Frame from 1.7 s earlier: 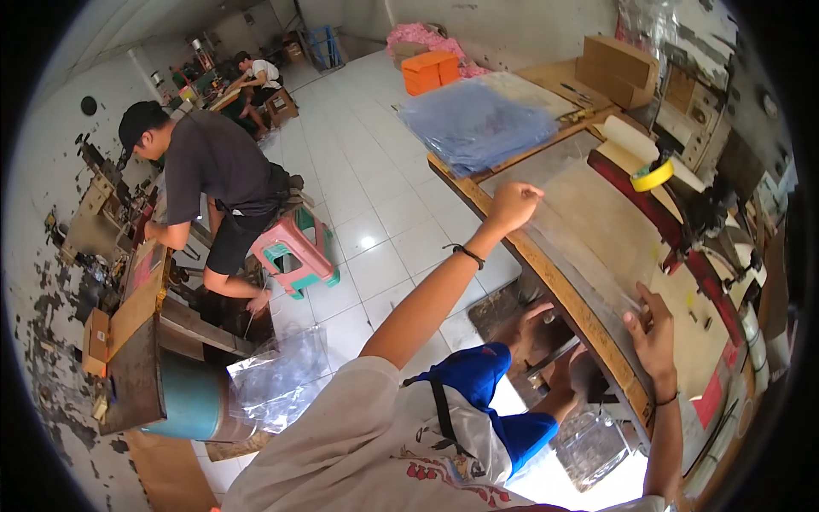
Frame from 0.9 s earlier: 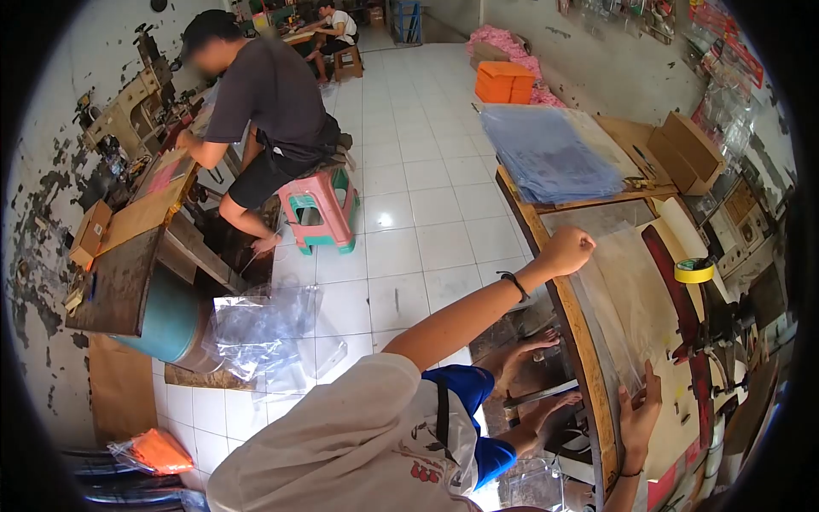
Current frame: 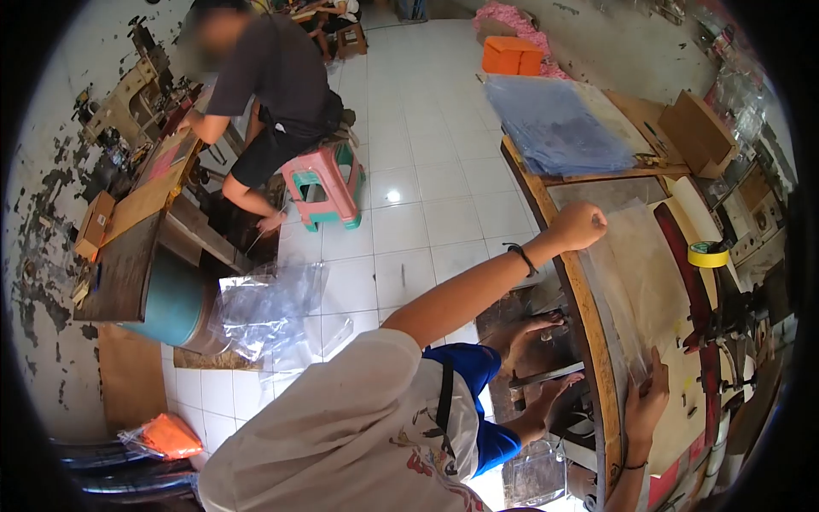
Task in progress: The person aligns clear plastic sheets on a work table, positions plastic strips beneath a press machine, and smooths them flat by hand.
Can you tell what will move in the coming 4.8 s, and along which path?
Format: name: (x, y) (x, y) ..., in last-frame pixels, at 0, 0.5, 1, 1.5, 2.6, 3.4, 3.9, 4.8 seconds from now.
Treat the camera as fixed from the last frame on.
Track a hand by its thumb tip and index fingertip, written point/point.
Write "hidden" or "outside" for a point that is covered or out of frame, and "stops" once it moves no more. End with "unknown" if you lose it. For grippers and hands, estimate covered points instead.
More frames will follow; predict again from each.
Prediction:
clear plastic sheet: (630, 288) (628, 293) (631, 292) (641, 307) (636, 310) (645, 314) (653, 310) (629, 279)
left hand: (602, 226)/(602, 226) (603, 226)/(603, 225) (611, 236)/(606, 230) (602, 242)/(610, 239) (603, 326)/(630, 307) (630, 306)/(649, 277) (635, 305)/(645, 277) (568, 272)/(565, 286)
right hand: (635, 381)/(656, 350) (635, 383)/(656, 351) (641, 383)/(656, 354) (648, 386)/(662, 360) (636, 383)/(652, 358) (632, 371)/(653, 343) (659, 374)/(676, 359) (660, 374)/(676, 357)

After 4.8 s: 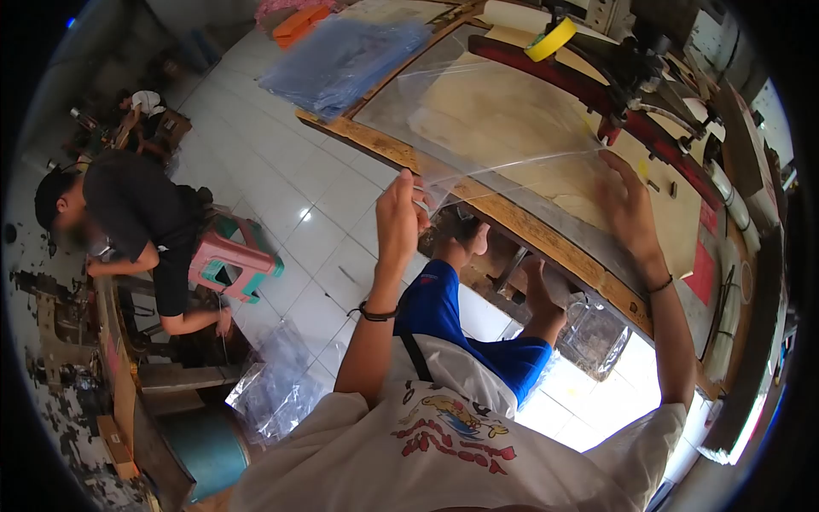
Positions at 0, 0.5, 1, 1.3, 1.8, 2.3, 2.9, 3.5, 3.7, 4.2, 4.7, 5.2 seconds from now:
clear plastic sheet: (480, 128) (507, 144) (532, 149) (526, 153) (509, 160) (515, 161) (502, 162) (515, 153) (532, 145) (576, 151) (600, 154) (602, 166)
left hand: (412, 174)/(424, 186) (435, 205)/(446, 201) (437, 191)/(439, 187) (434, 199)/(430, 191) (423, 208)/(437, 199) (426, 204)/(427, 193) (454, 205)/(456, 206) (444, 186)/(453, 182) (464, 168)/(466, 155) (508, 128)/(506, 123) (549, 121)/(550, 114) (566, 129)/(564, 103)
right hand: (599, 185)/(603, 155) (609, 169)/(610, 160) (603, 182)/(602, 168) (600, 181)/(598, 178) (603, 176)/(593, 176) (600, 182)/(604, 161) (605, 169)/(594, 186) (606, 158)/(590, 157) (623, 162)/(606, 159) (647, 184)/(651, 201) (662, 195)/(669, 203) (671, 216)/(673, 210)

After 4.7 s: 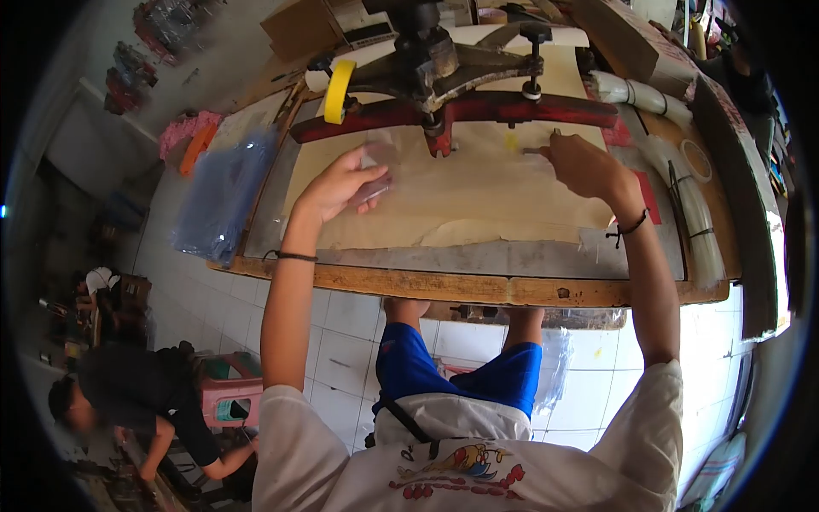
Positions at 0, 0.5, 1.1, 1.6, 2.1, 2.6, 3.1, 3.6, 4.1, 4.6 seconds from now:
clear plastic sheet: (450, 164) (461, 172) (473, 172) (477, 169) (479, 172) (489, 170) (492, 172) (497, 170) (499, 167) (482, 175)
left hand: (384, 168)/(388, 156) (403, 164)/(397, 135) (403, 175)/(405, 135) (407, 168)/(415, 150) (410, 156)/(431, 163) (446, 207)/(446, 155) (449, 203)/(450, 152) (453, 204)/(458, 147) (455, 204)/(461, 152) (421, 180)/(428, 156)
right hand: (540, 156)/(555, 156) (566, 167)/(565, 159) (574, 165)/(569, 158) (565, 149)/(568, 151) (555, 151)/(575, 151) (564, 151)/(581, 153) (570, 153)/(592, 169) (569, 154)/(591, 172) (572, 156)/(590, 177) (551, 152)/(579, 164)

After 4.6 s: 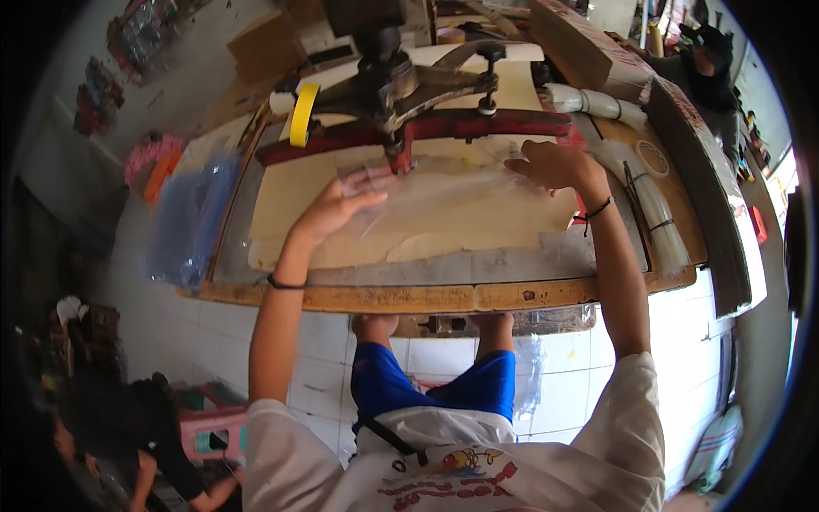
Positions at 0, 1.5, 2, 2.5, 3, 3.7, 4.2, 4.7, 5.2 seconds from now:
clear plastic sheet: (442, 189) (435, 184) (422, 177) (427, 169) (431, 170) (420, 171) (423, 163) (427, 160) (440, 156)
left hand: (384, 197)/(389, 174) (356, 171)/(354, 158) (358, 202)/(344, 159) (365, 184)/(378, 160) (371, 176)/(375, 163) (369, 172)/(368, 166) (373, 171)/(373, 164) (389, 180)/(391, 152) (387, 173)/(391, 160)
right hand: (507, 164)/(536, 173) (504, 171)/(523, 167) (501, 176)/(494, 160) (500, 152)/(492, 145) (494, 174)/(491, 154) (472, 175)/(467, 157) (478, 158)/(468, 149) (484, 170)/(474, 154) (496, 169)/(484, 141)

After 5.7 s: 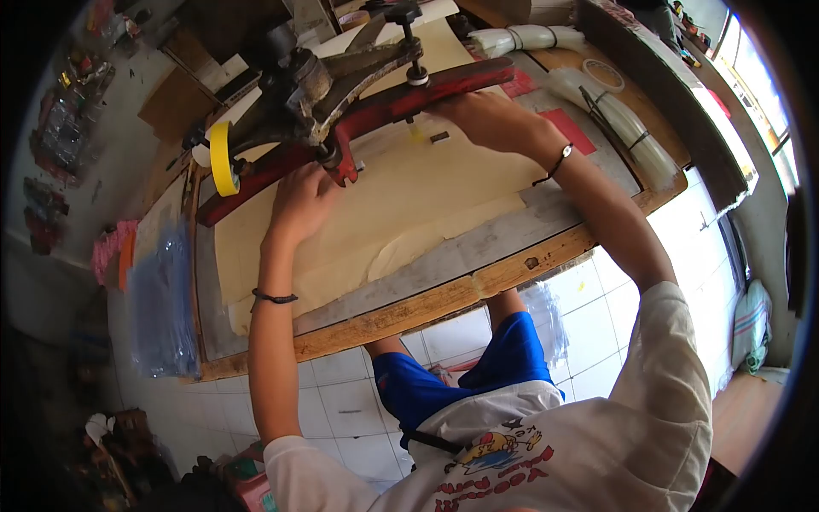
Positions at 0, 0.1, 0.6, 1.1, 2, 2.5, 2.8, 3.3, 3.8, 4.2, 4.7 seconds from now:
left hand: (335, 175)/(330, 173) (335, 178)/(329, 175) (330, 171)/(327, 173) (330, 158)/(328, 159) (340, 174)/(332, 174) (345, 188)/(337, 174) (367, 209)/(343, 169) stops
right hand: (455, 115)/(429, 106) (453, 123)/(425, 109) (446, 132)/(423, 112) (427, 129)/(426, 117) (440, 166)/(429, 109) (438, 168)/(431, 107) (444, 191)/(444, 118) (440, 193)/(444, 123) (430, 192)/(440, 121) (433, 190)/(440, 125) (435, 206)/(444, 130)

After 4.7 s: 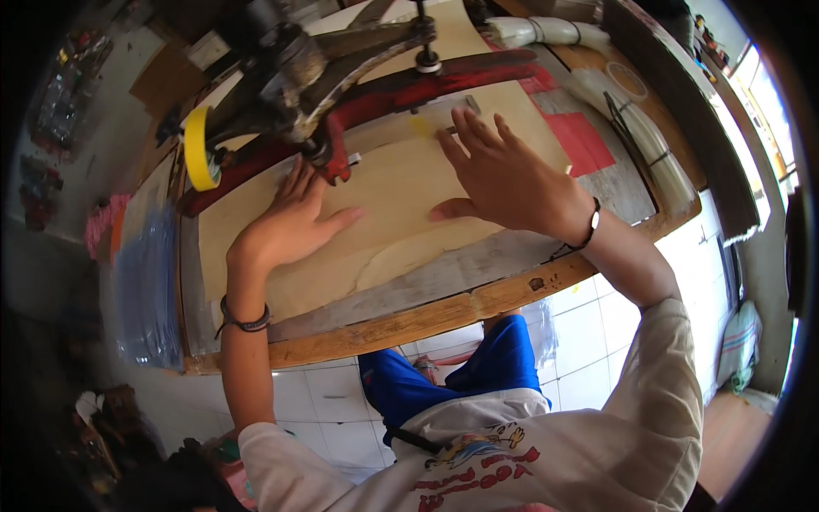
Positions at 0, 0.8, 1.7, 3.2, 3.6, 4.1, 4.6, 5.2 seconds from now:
clear plastic sheet: (384, 138) (392, 134) (394, 133) (401, 129) (393, 130) (393, 130) (391, 130) (388, 136)
left hand: (360, 213)/(325, 155) (354, 214)/(327, 158) (352, 212)/(324, 156) (484, 158)/(447, 117) (483, 154)/(453, 121) (480, 156)/(457, 110) stops
right hand: (436, 212)/(453, 126) (474, 177)/(479, 97) (480, 117)/(471, 94) (474, 150)/(470, 89) (480, 126)/(468, 88) (480, 134)/(468, 96) (484, 115)/(473, 90) (484, 113)/(469, 94)

